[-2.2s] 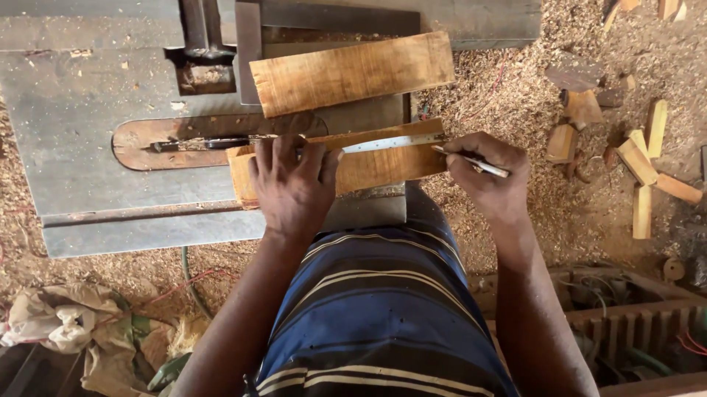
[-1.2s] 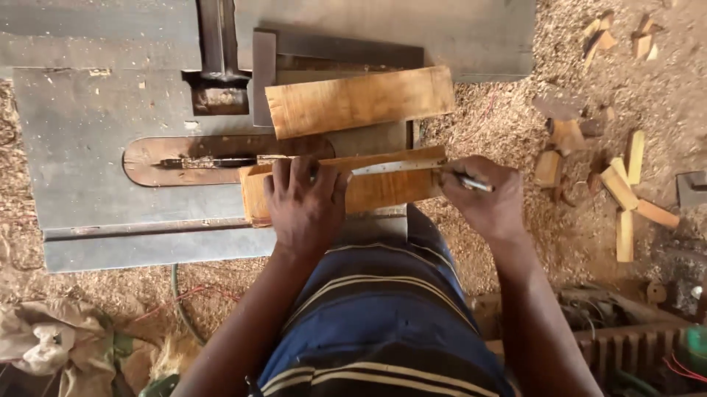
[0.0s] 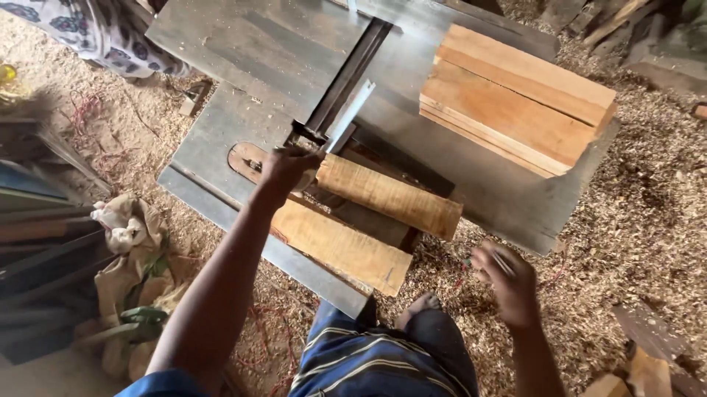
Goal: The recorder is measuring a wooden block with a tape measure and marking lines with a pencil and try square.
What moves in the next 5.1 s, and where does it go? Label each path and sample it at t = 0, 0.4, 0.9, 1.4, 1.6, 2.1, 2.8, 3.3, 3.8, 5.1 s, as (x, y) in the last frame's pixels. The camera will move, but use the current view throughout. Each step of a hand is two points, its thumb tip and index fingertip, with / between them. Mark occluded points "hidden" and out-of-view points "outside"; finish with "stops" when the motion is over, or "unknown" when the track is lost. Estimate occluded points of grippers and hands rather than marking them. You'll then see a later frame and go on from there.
rectangular wooden block: (389, 196) (405, 212) (342, 229) (340, 234) (340, 234) (340, 234) (353, 234) (356, 233) (357, 229) (357, 224)
blue tape measure: (317, 158) (349, 175) (255, 221) (259, 222) (257, 215) (264, 220) (350, 222) (356, 222) (357, 220) (358, 217)
pencil: (499, 262) (479, 277) (446, 301) (438, 324) (475, 291) (492, 330) (453, 311) (452, 302) (447, 297) (437, 293)
left hand: (321, 156)/(317, 159) (348, 170)/(350, 172) (253, 211)/(263, 219) (260, 220)/(262, 212) (260, 216)/(261, 205) (289, 223)/(274, 223) (360, 225)/(350, 218) (361, 223)/(352, 218) (362, 220)/(353, 216) (363, 216)/(353, 212)
right hand: (481, 257)/(481, 248) (465, 234)/(469, 229) (432, 286)/(430, 280) (424, 314)/(421, 305) (450, 274)/(457, 258) (484, 308)/(468, 301) (438, 286)/(440, 283) (437, 280)/(444, 276) (434, 280)/(434, 272) (423, 275)/(425, 274)

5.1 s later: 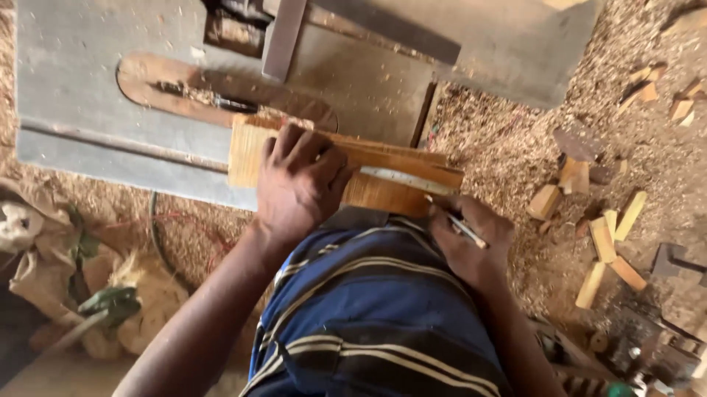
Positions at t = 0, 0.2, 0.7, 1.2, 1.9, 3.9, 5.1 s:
rectangular wooden block: (347, 176) (348, 175) (345, 180) (372, 114) (332, 181) (433, 235) (433, 235)
blue tape measure: (348, 170) (349, 170) (352, 166) (225, 186) (216, 208) hidden (192, 185)
pencil: (457, 223) (455, 225) (499, 243) (498, 134) (440, 180) hidden (493, 294)
metal try square: (351, 11) (351, 11) (351, 11) (351, 11) (351, 11) (530, 140) (462, 244)
left hand: (355, 167)/(340, 166) (356, 167)/(339, 165) (352, 168)/(340, 167) (268, 168)/(248, 166) (257, 193)/(233, 192) (475, 91)/(463, 78) (469, 227)/(455, 168)
right hand: (437, 208)/(438, 205) (435, 209)/(435, 209) (457, 236)/(460, 223) (446, 186)/(476, 114) (390, 233)/(424, 154) unknown

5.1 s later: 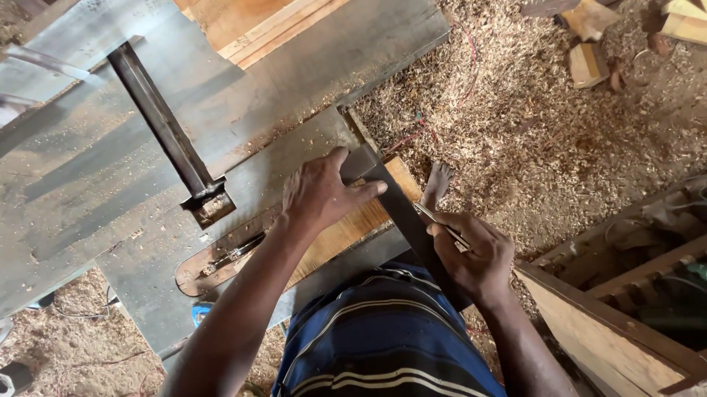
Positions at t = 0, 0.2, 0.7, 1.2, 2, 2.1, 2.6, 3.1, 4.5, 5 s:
pencil: (444, 227) (443, 225) (428, 212) (413, 182) (415, 174) (437, 196) hidden hidden (458, 184) (436, 174)
metal try square: (398, 206) (398, 207) (394, 204) (395, 208) (398, 208) (396, 213) (398, 215) (370, 131) (376, 208) (369, 208)
left hand: (384, 193)/(347, 158) (382, 194)/(350, 163) (383, 195)/(352, 165) (385, 195)/(352, 165) (389, 195)/(355, 166) (389, 197)/(357, 167) (385, 193)/(355, 174) (436, 254)/(396, 205) (368, 240)/(345, 213) (367, 238)/(345, 213)
right hand: (440, 222)/(450, 214) (440, 223)/(438, 217) (422, 206)/(423, 206) (412, 186)/(409, 189) (409, 169)/(410, 184) (419, 185)/(419, 198) (465, 244)/(469, 257) (451, 188)/(451, 169) (473, 169)/(458, 168) (425, 173)/(431, 170)

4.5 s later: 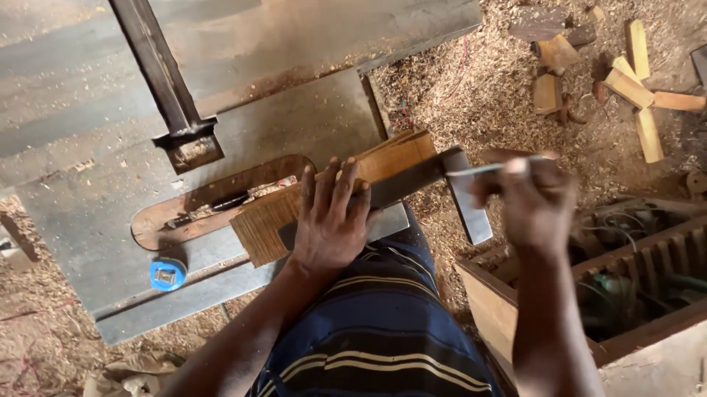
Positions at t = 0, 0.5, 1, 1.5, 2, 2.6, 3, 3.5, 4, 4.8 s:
pencil: (492, 168) (462, 157) (470, 153) (522, 145) (491, 185) (490, 179) (465, 183) (391, 207) (475, 158) (500, 206)
metal try square: (409, 181) (406, 180) (404, 178) (404, 182) (397, 166) (399, 157) (393, 156) (392, 156) (392, 163) (423, 160)
left hand: (381, 214)/(363, 183) (381, 212)/(363, 183) (377, 210)/(363, 181) (377, 213)/(361, 185) (365, 190)/(355, 173) (359, 173)/(355, 162) (355, 172)/(354, 164) (354, 172)/(352, 163) (352, 175)/(348, 164) (441, 182)/(391, 110)
right hand: (512, 155)/(494, 153) (452, 154)/(456, 153) (442, 163)/(434, 172) (496, 132)/(495, 139) (472, 170)/(470, 158) (472, 161)/(468, 153) (455, 170)/(453, 167) (394, 195)/(390, 190) (457, 147)/(450, 147) (479, 196)/(465, 203)

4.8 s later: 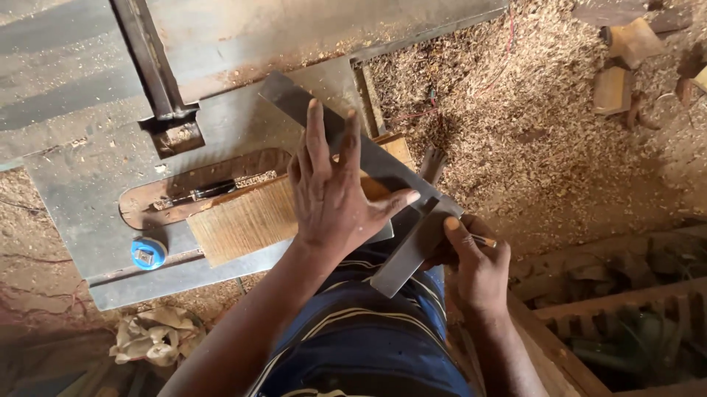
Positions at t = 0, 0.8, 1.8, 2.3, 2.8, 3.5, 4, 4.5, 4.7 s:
pencil: (477, 239) (452, 184) (428, 169) (477, 230) (633, 333) (454, 199) (443, 189) (439, 185) (434, 223)
metal try square: (392, 173) (378, 162) (367, 155) (386, 171) (445, 164) (396, 168) (390, 170) (393, 167) (391, 175)
left hand: (411, 200)/(351, 113) (410, 193)/(347, 109) (405, 192)/(351, 115) (412, 197)/(356, 120) (404, 208)/(400, 178) (389, 154)/(346, 79) (385, 159)/(345, 92) (394, 153)/(354, 80) (397, 160)/(358, 81)
right hand: (454, 223)/(439, 227) (431, 177)/(435, 173) (408, 160)/(409, 164) (452, 221)/(448, 207) (516, 275)/(511, 265) (434, 182)/(432, 177) (422, 175)/(423, 170) (424, 172)/(424, 175) (417, 194)/(422, 200)

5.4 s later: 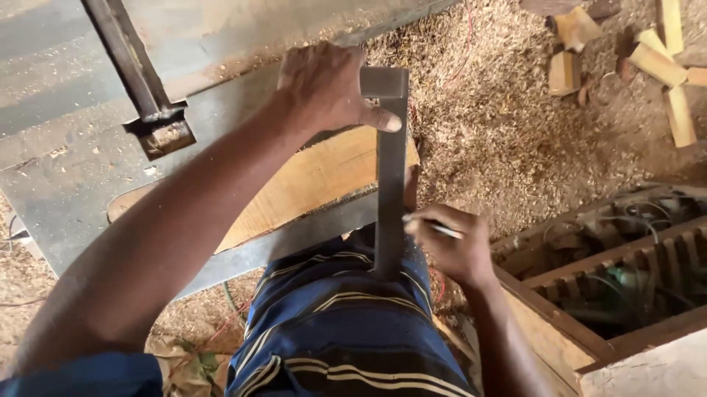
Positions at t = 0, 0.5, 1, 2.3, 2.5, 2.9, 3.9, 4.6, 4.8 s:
rectangular wooden block: hidden hidden (338, 197) (338, 197) (338, 197) (338, 197) (338, 197) (338, 178) (332, 179)
rectangular wooden block: (309, 181) (317, 180) (233, 71) (243, 85) stops
pencil: (436, 227) (533, 238) hidden (441, 197) (437, 195) (436, 197) (541, 168) (483, 184) (483, 188)
metal try square: (392, 149) (515, 122) (530, 164) (398, 181) (398, 177) (397, 177) (448, 110) (400, 165) (398, 168)
left hand: (387, 130)/(350, 65) (388, 182)/(353, 101) (254, 97)/(249, 43) (388, 161)/(349, 137) (392, 164)/(350, 145) (389, 165)/(356, 144) (533, 258)/(504, 166) (381, 202)/(361, 169) (382, 201)/(358, 169)
right hand: (419, 221)/(418, 213) (497, 231)/(514, 209) (501, 257)/(514, 245) (428, 189)/(437, 184) (423, 180)/(425, 177) (430, 182)/(429, 187) (505, 145)/(513, 115) (467, 163)/(461, 164) (466, 166)/(460, 166)

